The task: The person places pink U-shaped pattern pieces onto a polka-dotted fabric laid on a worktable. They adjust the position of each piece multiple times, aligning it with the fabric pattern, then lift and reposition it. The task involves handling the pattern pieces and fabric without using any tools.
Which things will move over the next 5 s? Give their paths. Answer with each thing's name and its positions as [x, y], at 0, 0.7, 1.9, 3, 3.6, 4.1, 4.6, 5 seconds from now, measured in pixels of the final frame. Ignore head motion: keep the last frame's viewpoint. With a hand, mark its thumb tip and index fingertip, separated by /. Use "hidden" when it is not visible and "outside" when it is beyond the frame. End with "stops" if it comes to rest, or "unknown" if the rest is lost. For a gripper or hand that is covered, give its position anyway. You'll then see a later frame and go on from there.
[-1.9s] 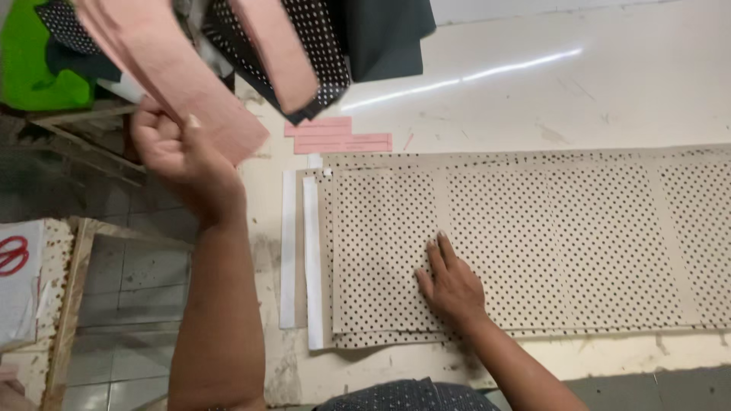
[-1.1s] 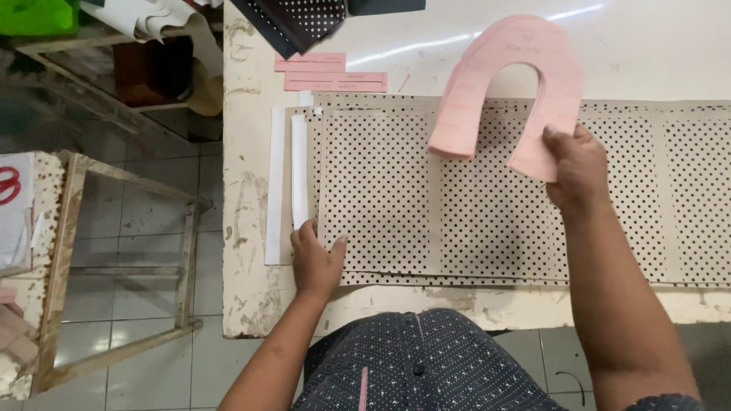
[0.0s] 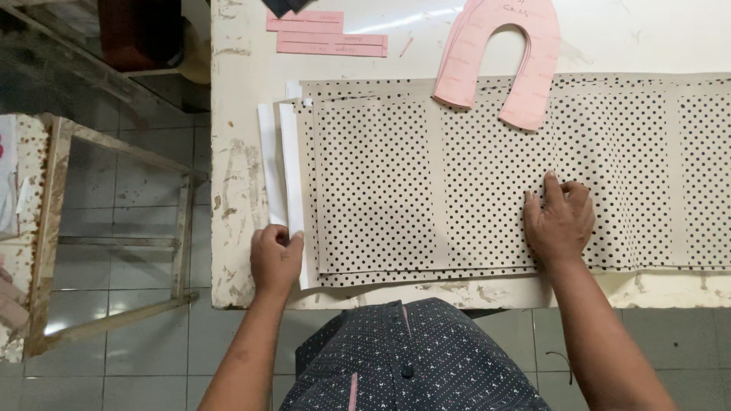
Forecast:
stack of pink U-shaped patterns: [511, 14] [513, 8] [554, 7] [492, 90] stops
pink U-shaped pattern marked 41: hidden hidden outside [454, 104] [382, 135] [375, 141] [370, 143] [364, 148]
beige polka-dotted fabric: [503, 180] [511, 187] [511, 185] [502, 181] [486, 184] [486, 184] [474, 176] [471, 179]
left hand: [299, 232]/[281, 227] [343, 226]/[312, 204] [327, 209]/[312, 176] [328, 227]/[323, 225] [339, 244]/[339, 212] [318, 229]/[310, 199] [309, 213]/[316, 203] [303, 249]/[284, 238]
right hand: [527, 190]/[549, 168] [497, 113]/[549, 107] [520, 108]/[571, 98] [483, 213]/[490, 203] [390, 247]/[398, 238] [408, 237]/[447, 214] [348, 287]/[349, 226] [349, 284]/[354, 236]

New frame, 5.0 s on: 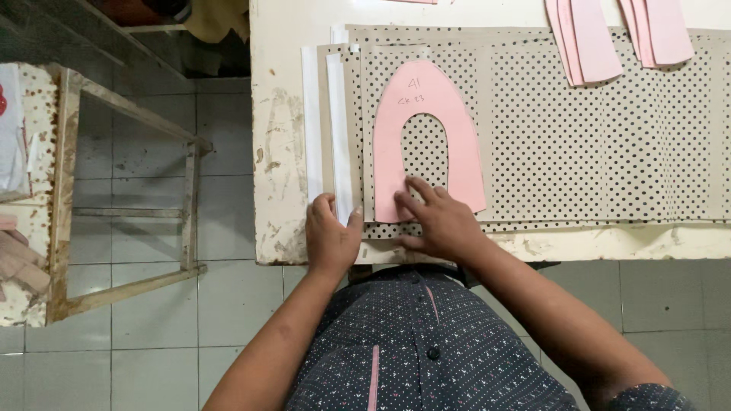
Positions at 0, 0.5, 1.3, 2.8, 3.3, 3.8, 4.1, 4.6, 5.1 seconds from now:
pink U-shaped pattern marked 41: [420, 100] [424, 93] [424, 93] [523, 44] [366, 93] [427, 100] [424, 97] stops
left hand: [353, 207]/[333, 196] [366, 180]/[366, 167] [388, 185]/[387, 156] [383, 188]/[373, 146] [326, 154]/[336, 143] [375, 172]/[368, 144] [371, 179]/[370, 144] [370, 176]/[369, 141] [365, 173]/[363, 139]
right hand: [399, 243]/[401, 196] [421, 216]/[410, 194] [442, 194]/[442, 198] [498, 173]/[514, 139] [428, 205]/[440, 186] [461, 175]/[486, 164] [469, 165]/[480, 163] [469, 167]/[478, 158] [503, 172]/[493, 153]

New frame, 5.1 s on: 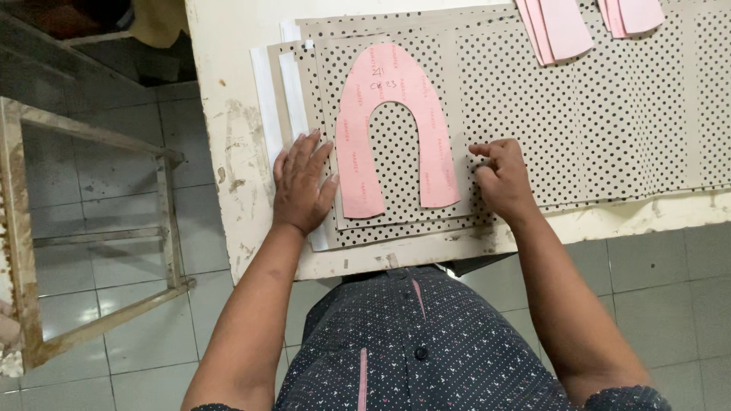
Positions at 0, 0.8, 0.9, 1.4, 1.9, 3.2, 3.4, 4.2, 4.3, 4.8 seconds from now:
left hand: [338, 178]/[332, 142] [338, 182]/[332, 146] [341, 185]/[332, 146] [345, 187]/[334, 148] [339, 182]/[334, 146] [346, 200]/[342, 165] stops
right hand: [481, 162]/[469, 142] [439, 185]/[450, 149] [460, 174]/[460, 152] [443, 203]/[459, 167] [439, 206]/[453, 165] [443, 215]/[456, 169] [448, 209]/[455, 170] stops

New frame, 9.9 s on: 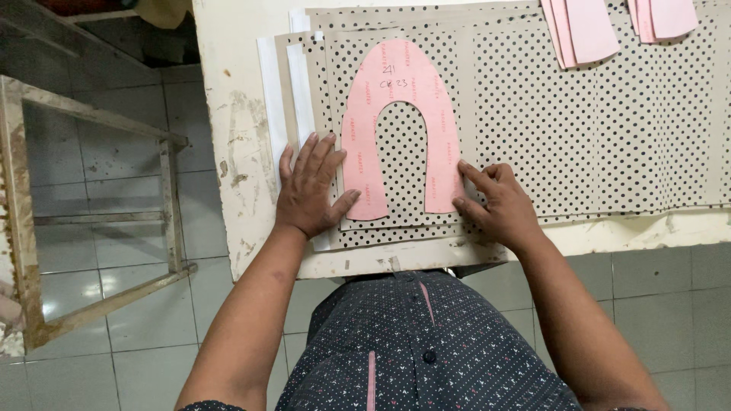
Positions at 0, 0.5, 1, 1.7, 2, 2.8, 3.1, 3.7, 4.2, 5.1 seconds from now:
right hand: [456, 203]/[462, 164] [456, 203]/[463, 165] [456, 203]/[464, 165] [459, 203]/[465, 165] [458, 202]/[465, 164] [458, 202]/[463, 164] [456, 199]/[461, 162] [456, 199]/[458, 163] [346, 128]/[349, 125] [334, 203]/[334, 198]

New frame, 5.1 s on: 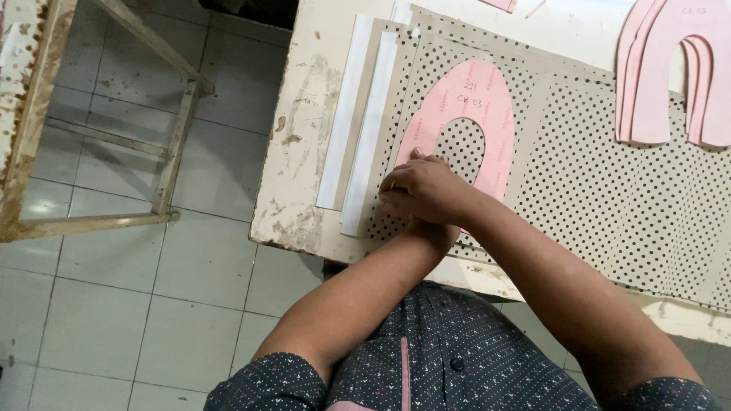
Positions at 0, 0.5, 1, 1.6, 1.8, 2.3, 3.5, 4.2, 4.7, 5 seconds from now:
left hand: [456, 198]/[450, 163] [459, 203]/[455, 173] [458, 194]/[443, 167] [471, 218]/[467, 156] [470, 217]/[474, 161] stops
right hand: [387, 199]/[385, 194] [385, 208]/[384, 203] [386, 206]/[387, 200] [419, 113]/[419, 114] [428, 105]/[427, 105] [437, 85]/[438, 85] [484, 58]/[484, 53] [526, 136]/[526, 133] [510, 235]/[511, 231] [508, 256]/[508, 249]

